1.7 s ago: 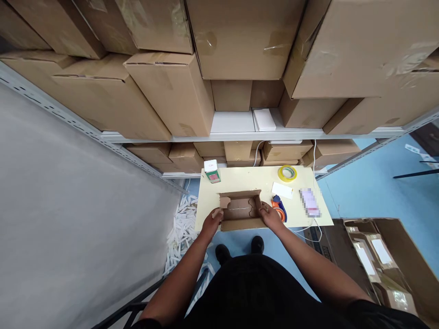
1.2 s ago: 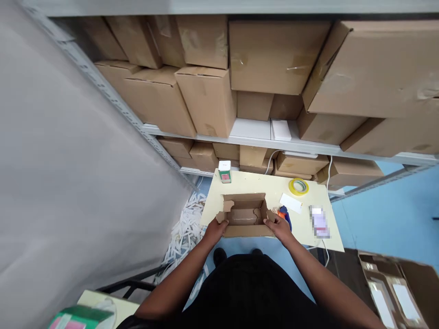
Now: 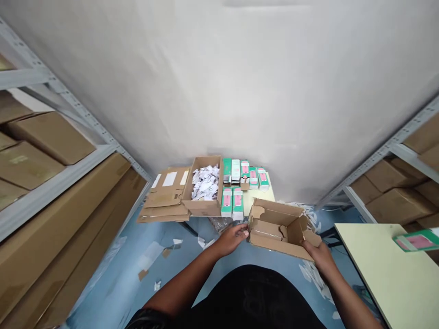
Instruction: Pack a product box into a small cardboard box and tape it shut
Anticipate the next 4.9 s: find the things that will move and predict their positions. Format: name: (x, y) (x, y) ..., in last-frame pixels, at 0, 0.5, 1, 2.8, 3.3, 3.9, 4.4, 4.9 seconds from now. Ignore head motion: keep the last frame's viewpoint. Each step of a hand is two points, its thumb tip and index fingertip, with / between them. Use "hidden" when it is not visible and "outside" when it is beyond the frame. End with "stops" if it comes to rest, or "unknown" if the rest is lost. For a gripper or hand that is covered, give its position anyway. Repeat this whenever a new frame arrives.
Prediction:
small cardboard box: (280, 229) (250, 206) (241, 187) hidden hidden outside stops
green and white product box: (417, 240) (417, 240) (417, 240) (417, 240) (417, 240) (417, 240) (412, 223) outside
left hand: (248, 232)/(250, 226) (200, 183)/(198, 179) (201, 174)/(201, 173) (269, 204)/(269, 204) (353, 255)/(353, 255) (420, 224)/(417, 222) (437, 223)/(430, 214) outside/(429, 228)
right hand: (302, 240)/(301, 241) (270, 212)/(271, 215) (258, 192)/(259, 195) unknown

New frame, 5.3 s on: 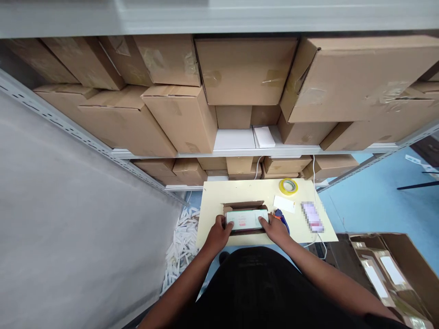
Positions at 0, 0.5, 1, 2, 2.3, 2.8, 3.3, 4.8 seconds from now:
small cardboard box: (245, 219) (245, 220) (243, 224) outside outside outside outside outside
green and white product box: (246, 219) (244, 219) (243, 223) outside outside outside outside outside
left hand: (230, 221)/(227, 222) (223, 225)/(217, 212) (228, 232)/(230, 229) outside unknown
right hand: (261, 217)/(263, 221) (269, 221)/(273, 221) (259, 227)/(263, 224) outside/(217, 324) outside outside outside (266, 324)/(265, 320)

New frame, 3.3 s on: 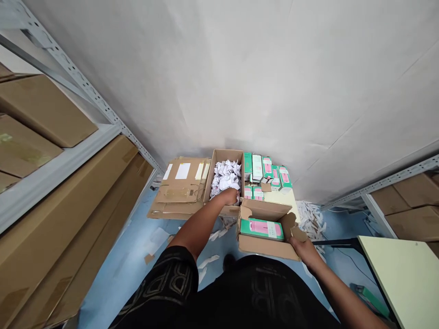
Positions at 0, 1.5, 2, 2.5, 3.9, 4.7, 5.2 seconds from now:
small cardboard box: (266, 229) outside outside outside outside outside outside
green and white product box: (262, 228) (382, 281) outside outside hidden hidden hidden
handful of white paper scraps: (235, 195) (376, 272) outside outside hidden hidden hidden
left hand: (240, 199)/(241, 195) (358, 254)/(354, 243) (427, 274)/(425, 267) (432, 269)/(433, 261) outside outside outside
right hand: (290, 238)/(286, 235) (409, 316)/(399, 312) unknown

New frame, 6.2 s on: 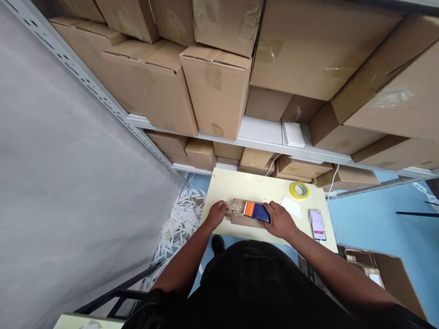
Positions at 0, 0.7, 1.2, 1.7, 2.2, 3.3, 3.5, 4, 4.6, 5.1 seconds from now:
small cardboard box: (246, 216) (248, 214) (253, 211) (259, 209) (259, 209) (255, 209) (256, 209) (247, 206) (249, 202) (252, 202)
orange and blue tape dispenser: (256, 211) (256, 208) (266, 204) (322, 208) (314, 205) (319, 204) (322, 201) (322, 201) (290, 204) (313, 205)
left hand: (229, 202)/(228, 208) (234, 207)/(232, 209) (249, 222)/(246, 197) (249, 221)/(246, 196) (249, 221)/(246, 196) (243, 219)/(236, 205) (243, 219)/(239, 208) (231, 203)/(228, 209) (242, 206)/(240, 193) (244, 205)/(242, 194)
right hand: (266, 220)/(263, 206) (262, 218)/(260, 206) (262, 219)/(259, 204) (305, 225)/(299, 208) (290, 221)/(285, 211) (277, 230)/(278, 214) (270, 228)/(269, 218) (262, 208)/(262, 212) (264, 225)/(266, 216) (291, 225)/(291, 222)

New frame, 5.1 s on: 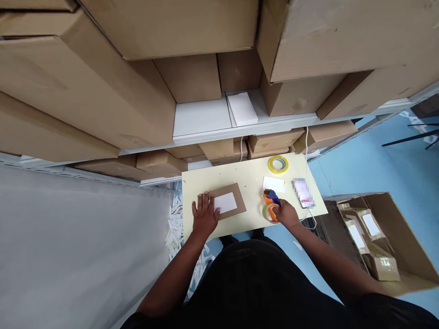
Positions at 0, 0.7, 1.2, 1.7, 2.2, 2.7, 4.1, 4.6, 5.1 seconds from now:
small cardboard box: (225, 202) (228, 202) (230, 201) (218, 201) (215, 209) (217, 211) (216, 203) (216, 194) (218, 204)
orange and blue tape dispenser: (271, 206) (394, 183) (362, 184) (297, 210) (278, 228) (273, 235) (260, 219) (268, 224) (257, 218)
left hand: (219, 208)/(215, 196) (261, 196)/(262, 206) (254, 189)/(250, 195) (241, 195)/(241, 195) (242, 190)/(241, 188) (210, 220)/(198, 209) (216, 231)/(222, 204) (229, 213)/(221, 191) (234, 222)/(223, 202)
right hand: (275, 207)/(276, 203) (276, 210)/(273, 194) (273, 211)/(271, 196) (255, 225)/(254, 217) (247, 235)/(245, 228) (246, 223)/(247, 218) (242, 206)/(242, 201) (258, 216)/(254, 209) (242, 209)/(240, 203)

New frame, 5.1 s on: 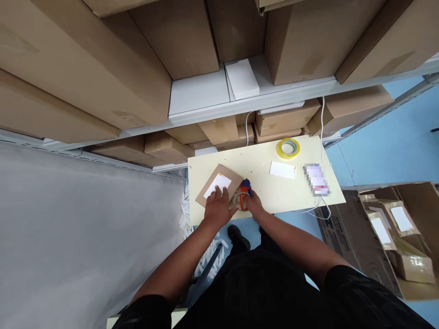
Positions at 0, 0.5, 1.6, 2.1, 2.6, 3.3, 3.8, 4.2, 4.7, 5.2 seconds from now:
small cardboard box: (220, 188) (220, 186) (215, 187) (214, 188) (214, 188) (212, 191) (212, 191) (214, 190) (224, 187) (226, 187)
orange and blue tape dispenser: (244, 195) (253, 185) (256, 221) (233, 229) (270, 196) (213, 102) (200, 92) stops
left hand: (236, 207)/(225, 187) (229, 206)/(222, 186) (231, 201)/(222, 179) (233, 200)/(222, 179) (233, 200)/(222, 179) (230, 203)/(221, 181) (205, 199)/(206, 188) (200, 195)/(197, 189) (205, 196)/(209, 193) (201, 195)/(207, 190)
right hand: (246, 194)/(244, 189) (256, 188)/(253, 181) (258, 219)/(253, 208) (235, 227)/(232, 222) (275, 198)/(273, 194) (215, 106)/(218, 103) (202, 87)/(210, 81) (234, 187)/(239, 187) (248, 183)/(244, 189) (254, 181)/(251, 191)

